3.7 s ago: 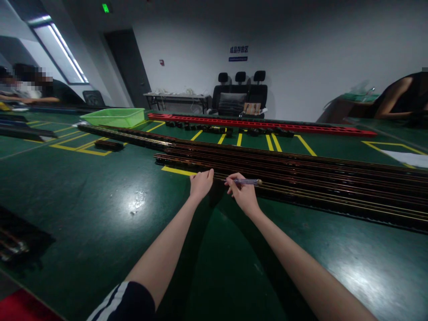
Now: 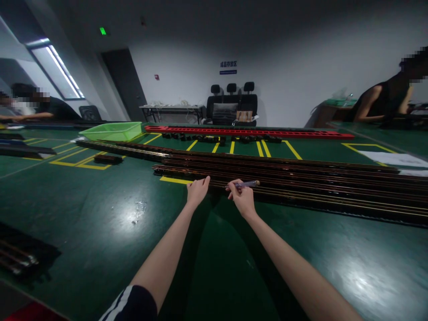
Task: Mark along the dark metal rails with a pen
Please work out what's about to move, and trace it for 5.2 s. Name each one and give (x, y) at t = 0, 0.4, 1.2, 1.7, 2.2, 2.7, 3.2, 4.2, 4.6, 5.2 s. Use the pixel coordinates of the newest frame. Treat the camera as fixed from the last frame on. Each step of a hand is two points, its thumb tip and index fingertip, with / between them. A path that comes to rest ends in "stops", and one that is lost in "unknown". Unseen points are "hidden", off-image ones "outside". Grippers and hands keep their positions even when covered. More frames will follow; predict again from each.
purple-grey marking pen: (245, 185) (249, 186) (250, 188) (255, 185) stops
left hand: (208, 177)/(210, 188) (211, 178)/(210, 189) (212, 178)/(210, 187) (212, 178)/(211, 189) (212, 178)/(210, 189) (214, 185)/(216, 179) (220, 190)/(221, 182) (217, 188)/(220, 182) (216, 188)/(220, 181) (211, 187)/(221, 180)
right hand: (229, 182)/(228, 188) (233, 183)/(232, 188) stops

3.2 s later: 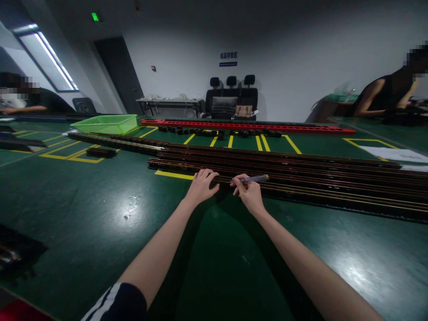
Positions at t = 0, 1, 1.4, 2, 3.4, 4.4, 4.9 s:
left hand: (217, 184)/(218, 176) (213, 182)/(217, 176) (213, 182)/(217, 175) (207, 181)/(218, 174) (216, 182)/(218, 175) stops

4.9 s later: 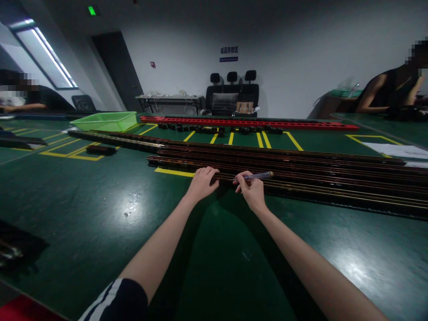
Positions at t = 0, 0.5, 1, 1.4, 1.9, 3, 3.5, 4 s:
left hand: (217, 180)/(218, 173) (217, 180)/(219, 173) (217, 180)/(219, 173) (217, 180)/(219, 173) (217, 181)/(219, 173) (207, 179)/(219, 172) (214, 180)/(219, 172) (217, 181)/(218, 173)

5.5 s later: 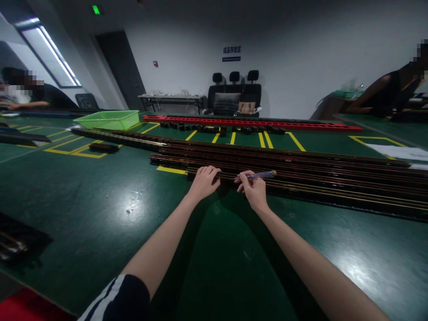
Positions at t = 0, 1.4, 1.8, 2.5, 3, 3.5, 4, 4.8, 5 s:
long dark metal rail with gold edges: (302, 192) (301, 191) (301, 191) (298, 190) (290, 190) stops
left hand: (218, 179)/(220, 172) (218, 179)/(220, 172) (218, 179)/(221, 172) (215, 178)/(220, 172) (207, 178)/(219, 171) (213, 180)/(220, 171) (217, 179)/(220, 172) stops

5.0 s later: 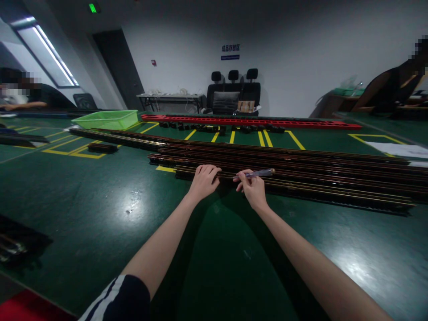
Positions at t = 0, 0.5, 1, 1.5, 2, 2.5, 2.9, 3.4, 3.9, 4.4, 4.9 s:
long dark metal rail with gold edges: (289, 188) (281, 186) (279, 186) (279, 186) (279, 187) (279, 187) (279, 186) (279, 187) (277, 186) (271, 185) (267, 184)
left hand: (217, 177)/(221, 171) (209, 177)/(220, 171) (213, 178)/(219, 170) (219, 180)/(220, 170) (219, 179)/(219, 170) (219, 178)/(220, 171) (219, 179)/(219, 171) (219, 178)/(220, 171) (217, 178)/(218, 172) (212, 177)/(219, 171) (207, 177)/(219, 171)

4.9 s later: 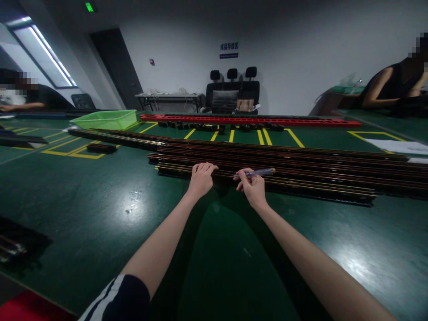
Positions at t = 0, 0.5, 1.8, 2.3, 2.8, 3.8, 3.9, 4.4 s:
left hand: (207, 176)/(218, 170) (207, 176)/(218, 170) (220, 179)/(218, 169) (220, 178)/(218, 170) (220, 178)/(218, 170) (219, 177)/(219, 170) (219, 177)/(219, 170) (216, 176)/(218, 170)

